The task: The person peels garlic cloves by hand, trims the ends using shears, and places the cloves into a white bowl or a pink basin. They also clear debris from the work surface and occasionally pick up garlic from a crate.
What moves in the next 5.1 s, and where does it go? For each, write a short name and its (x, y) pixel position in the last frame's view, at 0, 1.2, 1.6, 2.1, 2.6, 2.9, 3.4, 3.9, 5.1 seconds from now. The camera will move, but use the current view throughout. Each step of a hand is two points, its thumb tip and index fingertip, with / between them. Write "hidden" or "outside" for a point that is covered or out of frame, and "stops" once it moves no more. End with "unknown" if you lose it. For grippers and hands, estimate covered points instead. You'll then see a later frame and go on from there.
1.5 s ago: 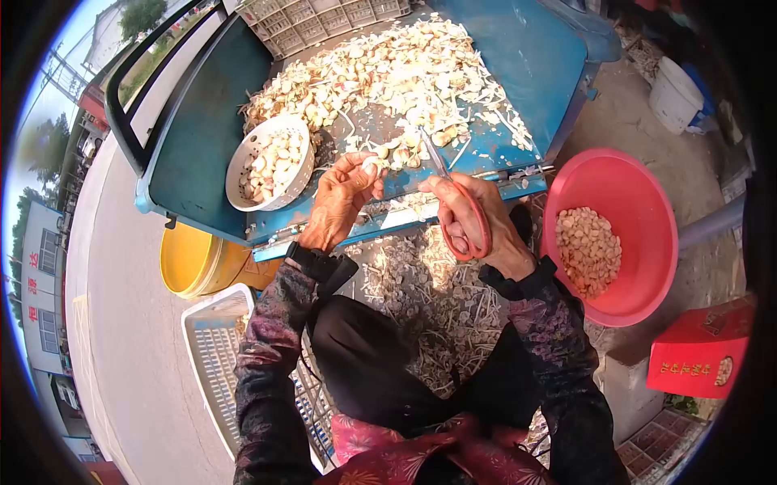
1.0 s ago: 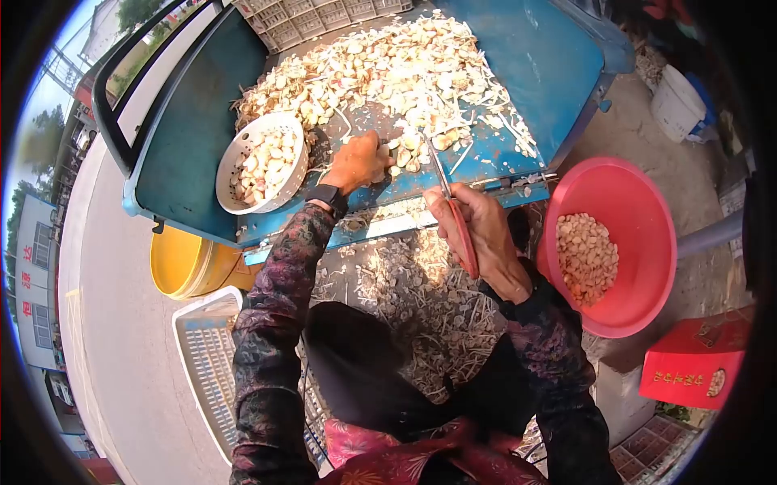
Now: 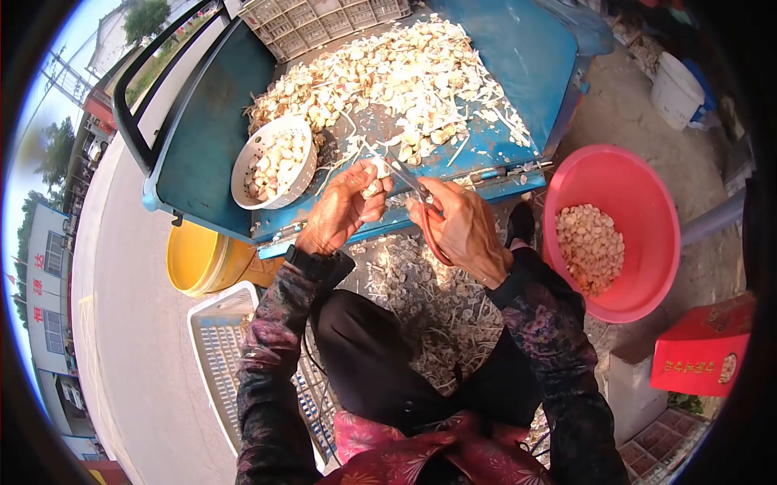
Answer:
red-handled shears: (422, 201) (431, 205) (450, 187) (442, 225) (443, 210) (443, 201) (454, 188) (448, 191) (459, 181)
garlic clove: (378, 167) (392, 160) (408, 166) (501, 153) hidden hidden hidden hidden hidden
garlic clove: (373, 188) (391, 186) (406, 180) (428, 172) (452, 163) (410, 171) hidden hidden hidden
left hand: (375, 167)/(386, 171) (391, 167)/(398, 169) (407, 176)/(412, 156) (498, 160)/(497, 130) (454, 158)/(473, 149) (419, 175)/(439, 159) (353, 150)/(365, 148) (384, 139)/(386, 134) (377, 124)/(389, 130)
right hand: (413, 208)/(426, 185) (416, 206)/(428, 204) (432, 178)/(434, 173) (431, 194)/(441, 196) (432, 197)/(439, 190) (429, 193)/(440, 192) (437, 183)/(451, 191) (434, 187)/(450, 191) (439, 174)/(445, 183)

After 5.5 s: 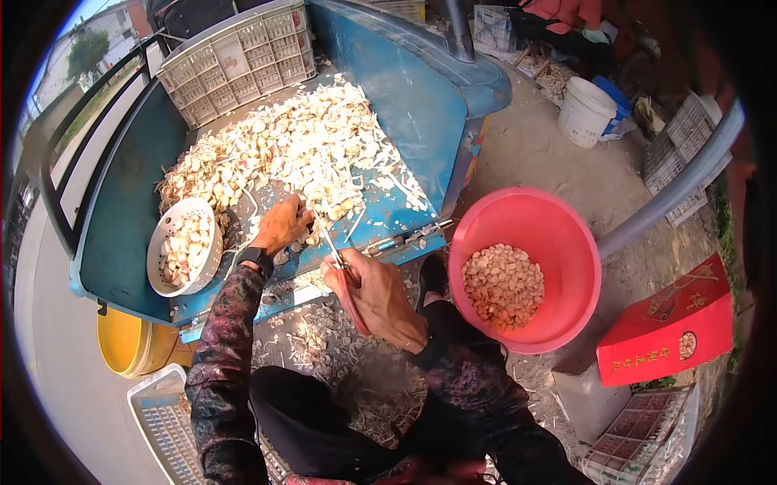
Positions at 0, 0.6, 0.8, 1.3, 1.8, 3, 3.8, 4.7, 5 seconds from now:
red-handled shears: (342, 274) (336, 273) (335, 267) (333, 278) (326, 290) (362, 259) (335, 273) (338, 294) (353, 276)
garlic clove: hidden (290, 226) (314, 245) (290, 248) (282, 251) hidden hidden hidden hidden
garlic clove: hidden hidden hidden hidden hidden hidden (285, 238) (297, 259) (294, 257)
left hand: (313, 213)/(300, 210) (281, 220)/(297, 225) (306, 240)/(319, 249) (287, 245)/(297, 258) (280, 246)/(288, 248) (290, 228)/(285, 218) (275, 238)/(282, 229) (287, 260)/(294, 254) (282, 257)/(292, 249)
right hand: (328, 274)/(336, 264) (322, 277)/(333, 265) (326, 270)/(338, 250) (322, 280)/(336, 255) (319, 291)/(328, 276) (344, 250)/(358, 254) (326, 279)/(338, 263) (314, 294)/(328, 305) (328, 267)/(335, 285)

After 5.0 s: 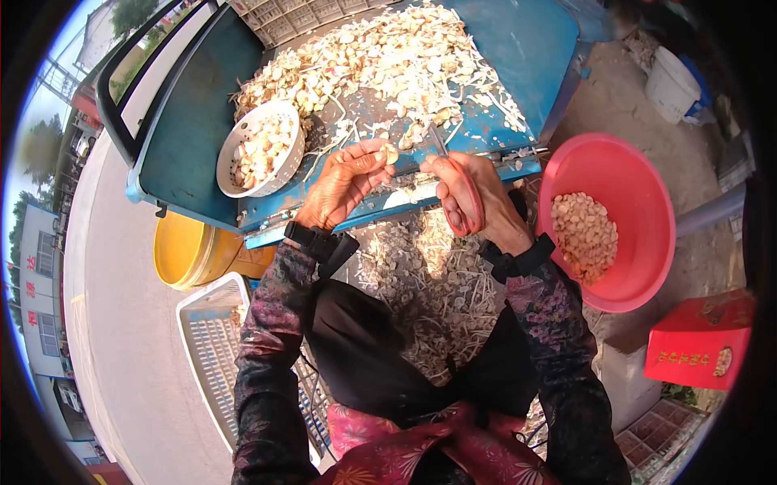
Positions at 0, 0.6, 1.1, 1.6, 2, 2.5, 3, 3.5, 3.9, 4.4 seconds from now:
red-handled shears: (455, 177) (448, 172) (433, 183) (428, 187) (430, 185) (434, 188) (484, 152) (476, 155) (462, 152) (463, 153)
garlic clove: hidden hidden hidden hidden hidden hidden hidden (397, 129) (424, 150) (427, 171)
left hand: (377, 151)/(388, 146) (415, 141)/(400, 141) (400, 141)/(406, 148) (384, 138)/(393, 139) (389, 140)/(397, 144) (398, 142)/(408, 146) (401, 127)/(406, 135) (398, 134)/(394, 147) (416, 151)/(425, 160) (418, 159)/(428, 171)
right hand: (430, 163)/(433, 186) (437, 168)/(453, 168) (428, 179)/(443, 174) (425, 189)/(437, 173) (427, 186)/(435, 167) (426, 185)/(446, 191) (465, 137)/(477, 161) (459, 146)/(467, 157) (439, 152)/(444, 136) (432, 155)/(434, 133)

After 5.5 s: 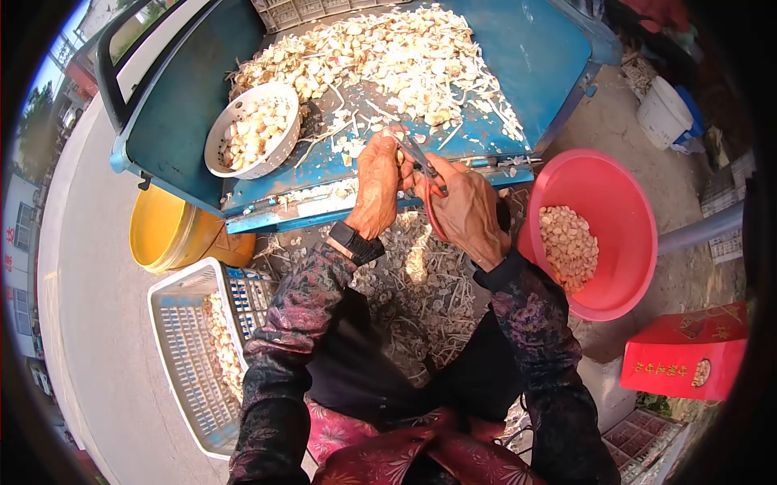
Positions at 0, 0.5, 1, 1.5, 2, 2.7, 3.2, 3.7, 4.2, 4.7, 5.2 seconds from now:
red-handled shears: (427, 181) (431, 184) (481, 156) (501, 149) (502, 150) (495, 151) (494, 152) (484, 156) (482, 156) (471, 158) (435, 175)
garlic clove: (395, 136) (395, 138) (290, 91) hidden hidden hidden hidden hidden hidden hidden hidden
left hand: (390, 133)/(405, 133) (398, 135)/(404, 143) (279, 92)/(286, 88) (431, 143)/(422, 137) (436, 122)/(433, 114) (431, 128)/(421, 121) (393, 106)/(397, 117) (421, 115)/(408, 113) (368, 108)/(370, 114) (409, 107)/(398, 106) (398, 125)/(398, 132)
right hand: (420, 182)/(431, 159) (419, 183)/(433, 180) (463, 141)/(463, 155) (485, 134)/(476, 142) (485, 137)/(481, 136) (477, 141)/(475, 138) (477, 141)/(471, 142) (467, 146)/(465, 148) (464, 148)/(459, 149) (458, 153)/(458, 155) (428, 176)/(440, 154)

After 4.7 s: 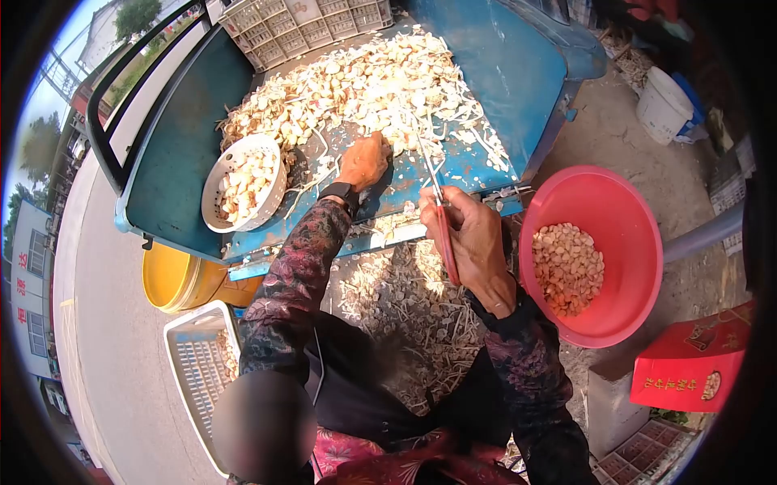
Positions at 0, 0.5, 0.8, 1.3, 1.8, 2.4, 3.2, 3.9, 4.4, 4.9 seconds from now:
red-handled shears: (439, 211) (408, 228) (399, 237) (426, 216) (425, 220) (422, 222) (411, 228) (428, 211) (434, 206) (422, 215)
garlic clove: hidden (363, 183) (351, 198) (288, 172) hidden hidden hidden hidden hidden hidden
left hand: (389, 148)/(379, 146) (365, 183)/(368, 187) (356, 199)/(356, 206) (291, 172)/(296, 178) (373, 139)/(374, 132) (355, 148)/(355, 142) (346, 131)/(352, 138) (403, 200)/(408, 215) (400, 201)/(404, 217) (365, 172)/(372, 185)
right hand: (423, 209)/(428, 207) (399, 231)/(412, 205) (389, 242)/(396, 219) (406, 210)/(409, 230) (405, 218)/(407, 212) (402, 222)/(407, 217) (398, 224)/(409, 220) (414, 213)/(420, 190) (427, 204)/(432, 181) (410, 219)/(423, 199)

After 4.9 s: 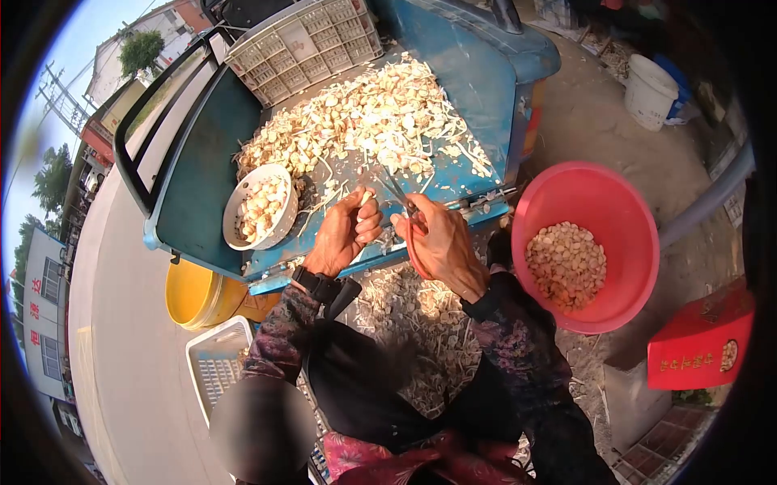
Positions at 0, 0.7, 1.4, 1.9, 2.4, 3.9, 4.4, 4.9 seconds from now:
red-handled shears: (409, 218) (397, 226) (397, 230) (403, 223) (391, 234) (407, 225) stops
garlic clove: hidden hidden hidden (347, 176) (350, 209) hidden hidden hidden
left hand: (360, 187)/(366, 197) (370, 143)/(365, 142) (375, 155)/(368, 155) (342, 168)/(352, 176) (355, 217)/(356, 219) (367, 174)/(362, 173) (352, 172)/(351, 186) (356, 167)/(356, 162)
right hand: (398, 222)/(410, 205) (393, 232)/(401, 211) (387, 234)/(399, 216) (396, 228)/(407, 201) (386, 240)/(388, 214) (391, 226)/(393, 218) stops

